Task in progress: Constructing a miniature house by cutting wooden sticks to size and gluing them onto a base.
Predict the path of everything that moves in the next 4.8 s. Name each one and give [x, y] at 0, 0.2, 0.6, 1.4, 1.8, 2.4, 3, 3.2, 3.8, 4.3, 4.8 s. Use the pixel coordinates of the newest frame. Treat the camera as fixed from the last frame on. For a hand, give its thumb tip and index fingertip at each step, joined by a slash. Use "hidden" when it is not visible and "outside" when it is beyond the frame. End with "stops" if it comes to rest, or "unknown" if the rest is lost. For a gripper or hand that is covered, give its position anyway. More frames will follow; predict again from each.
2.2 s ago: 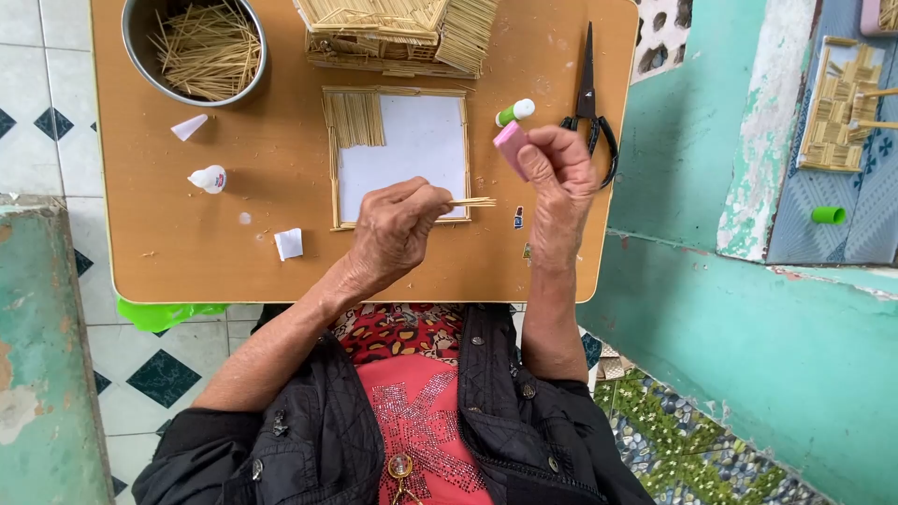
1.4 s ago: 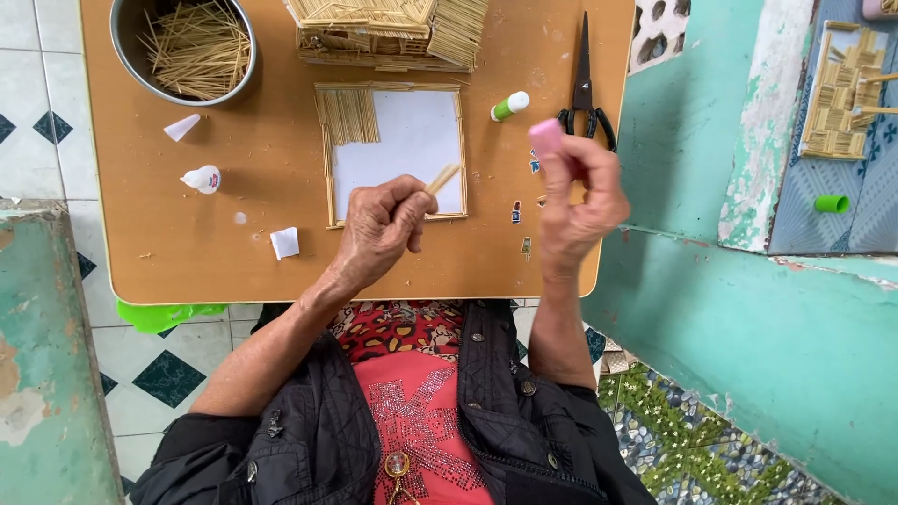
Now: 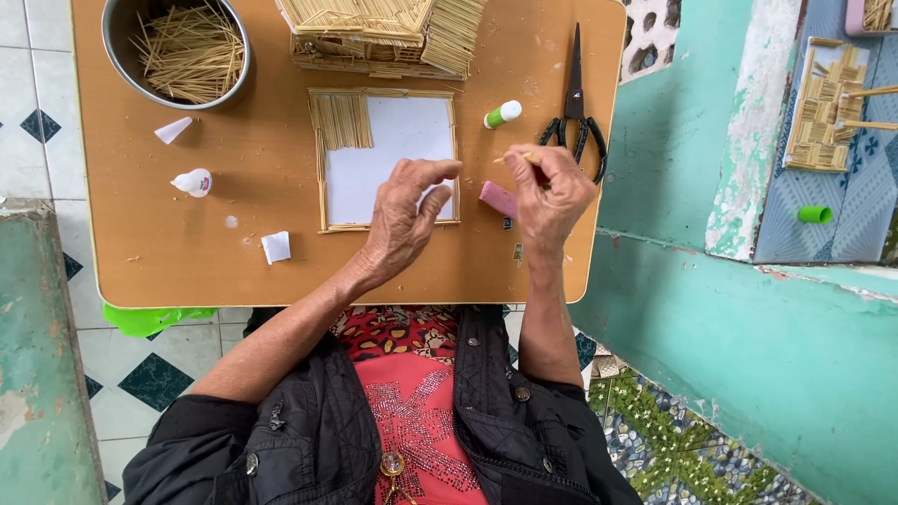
small bundle of wooden sticks: [514, 157] [514, 150] [519, 143] [507, 144] [514, 138] [456, 171] [431, 166] [441, 167] [463, 191] [443, 171] [434, 148]
left hand: [445, 179]/[457, 163] [433, 179]/[450, 177] [443, 268]/[486, 271] [494, 434]/[531, 440] [495, 300]/[520, 312] [427, 187]/[436, 164] [418, 176]/[426, 180] [437, 181]/[443, 185] [464, 205]/[467, 217] [445, 179]/[451, 189] [434, 158]/[445, 169]
right hand: [510, 148]/[511, 148] [499, 144]/[505, 143] [500, 138]/[506, 140] [498, 135]/[505, 142] [506, 132]/[511, 131] [432, 170]/[435, 167] [421, 162]/[422, 157] [431, 164]/[430, 162] [462, 191]/[464, 188] [575, 142]/[582, 138] [561, 154]/[592, 120]

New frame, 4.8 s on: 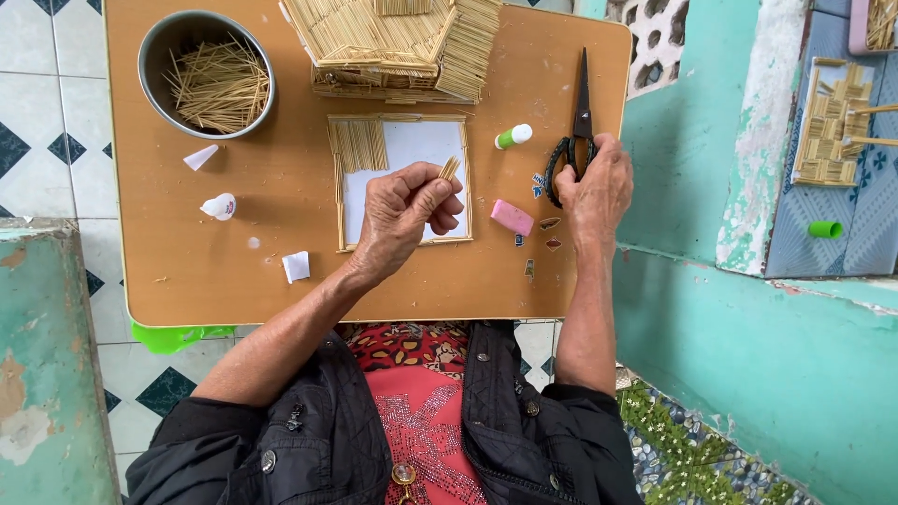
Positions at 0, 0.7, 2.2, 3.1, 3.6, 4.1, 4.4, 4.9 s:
small bundle of wooden sticks: [448, 171] [453, 170] [471, 219] [481, 205] [490, 154] [500, 165] stops
black scissors: [582, 129] [627, 169] [469, 192] [524, 191] [540, 201] [537, 202] [541, 202] [546, 198]
left hand: [448, 181]/[458, 190] [455, 181]/[463, 191] [473, 230]/[474, 237] [477, 216]/[480, 223] [493, 166]/[499, 173] [504, 177]/[506, 190] [508, 178]/[509, 190] [507, 174]/[512, 183]
right hand: [568, 171]/[599, 139] [579, 232]/[634, 158] [467, 208]/[480, 169] [482, 214]/[519, 164] [517, 260]/[533, 189] [510, 259]/[527, 183] [515, 257]/[529, 185] [515, 233]/[530, 182]

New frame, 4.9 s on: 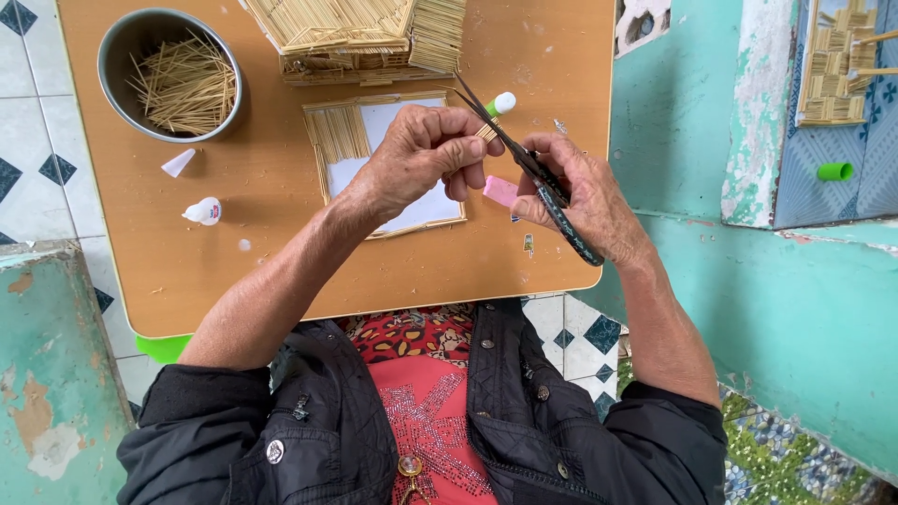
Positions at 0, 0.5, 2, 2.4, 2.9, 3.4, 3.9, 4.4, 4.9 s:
small bundle of wooden sticks: [485, 135] [500, 125] [526, 104] [524, 104] [519, 103] [519, 109] [520, 110] [518, 114] [513, 115]
black scissors: [533, 167] [544, 164] [572, 157] [571, 159] [567, 157] [563, 160] [564, 162] [557, 165] [548, 165]
left hand: [488, 145]/[495, 154] [501, 135]/[514, 143] [529, 113]/[533, 130] [524, 113]/[520, 136] [517, 113]/[513, 136] [517, 116]/[524, 133] [519, 118]/[519, 139] [516, 121]/[504, 147] [513, 122]/[500, 148]
right hand: [503, 207]/[515, 152] [516, 194]/[524, 151] [541, 190]/[560, 143] [536, 196]/[551, 152] [531, 196]/[546, 149] [530, 191]/[548, 157] [533, 186]/[547, 161] [534, 186]/[542, 176] [521, 187]/[539, 172]

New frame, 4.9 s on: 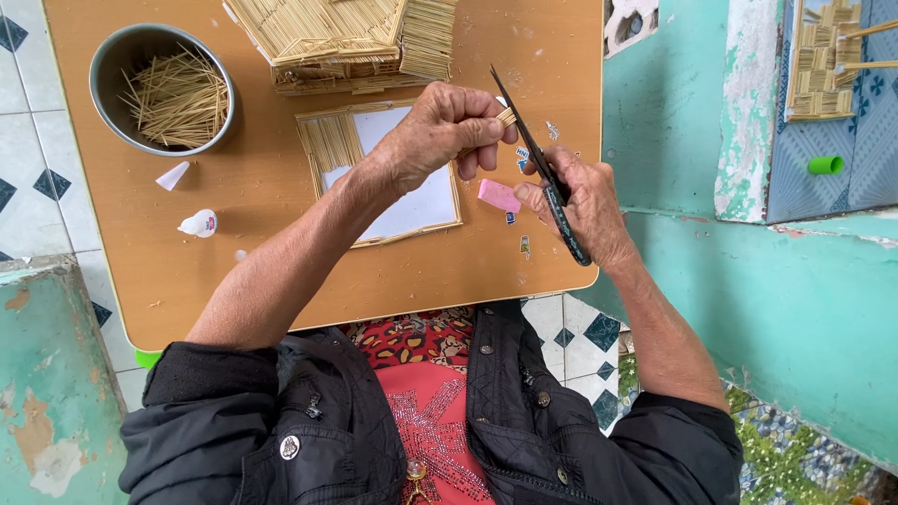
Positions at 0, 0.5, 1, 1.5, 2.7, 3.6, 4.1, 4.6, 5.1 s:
small bundle of wooden sticks: [505, 119] [524, 133] [458, 96] [410, 141] [442, 151] [465, 168] [466, 198] [466, 221] [472, 220]
black scissors: [542, 167] [542, 163] [584, 134] [568, 185] [560, 183] stops
left hand: [505, 126]/[493, 151] [525, 140]/[526, 158] [458, 108]/[475, 116] [418, 144]/[430, 150] [446, 154]/[465, 160] [456, 160]/[462, 156] [467, 210]/[459, 213] [461, 224]/[459, 229] [471, 224]/[472, 225]
right hand: [516, 190]/[533, 174] [525, 175]/[529, 164] [573, 168]/[598, 130] [565, 217]/[595, 182] [444, 176]/[447, 159] [461, 173]/[452, 177] [478, 207]/[485, 215] [480, 219]/[485, 230] [485, 216]/[489, 222]

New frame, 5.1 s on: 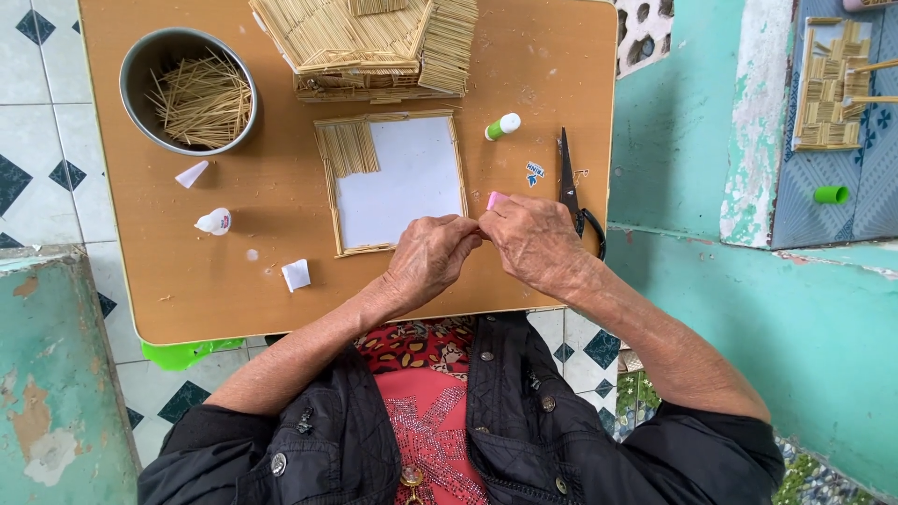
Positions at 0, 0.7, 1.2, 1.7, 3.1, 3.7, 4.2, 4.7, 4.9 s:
small bundle of wooden sticks: [480, 231] [461, 171] [455, 161] [468, 169] [479, 186] [475, 187] [469, 191] stops
black scissors: [568, 199] [570, 201] [575, 203] [628, 209] [525, 213] [526, 212] [519, 209] stops
left hand: [479, 235]/[480, 236] [454, 184]/[463, 194] [450, 176]/[459, 186] [460, 183]/[467, 195] [469, 200]/[481, 199] [467, 202]/[482, 196] [464, 200]/[477, 201] stops
right hand: [493, 228]/[497, 234] [562, 240]/[594, 222] [573, 250]/[595, 225] [585, 278]/[603, 200] [520, 278]/[525, 200] [521, 276]/[518, 197] [507, 269]/[518, 196] stops

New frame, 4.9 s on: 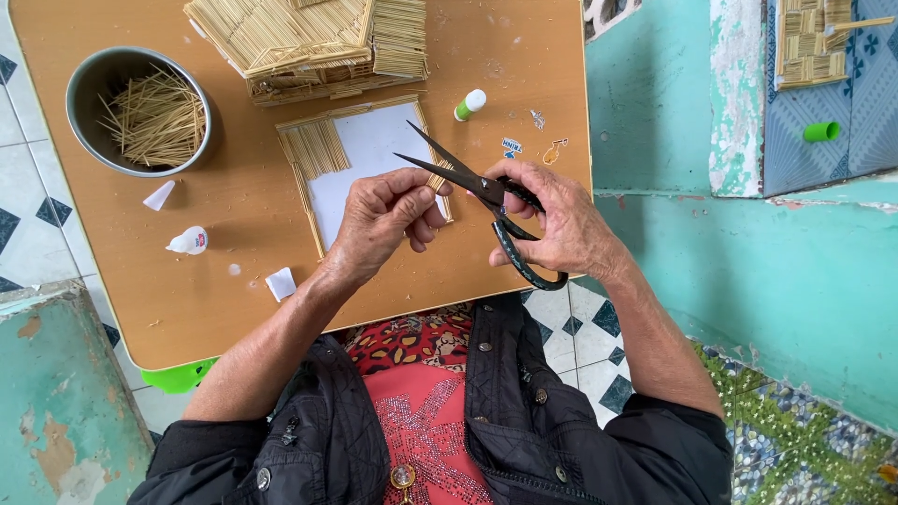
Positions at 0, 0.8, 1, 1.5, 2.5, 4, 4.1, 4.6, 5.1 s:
black scissors: [490, 191] [492, 194] [491, 194] [489, 194] [491, 193] [495, 188] [517, 180] [482, 162] [490, 167]
right hand: [485, 259]/[489, 170] [485, 254]/[484, 181] [489, 254]/[487, 182] [486, 259]/[487, 181] [489, 252]/[481, 181] [486, 236]/[493, 170] [483, 212]/[500, 159] [444, 186]/[471, 138] [472, 216]/[473, 158]

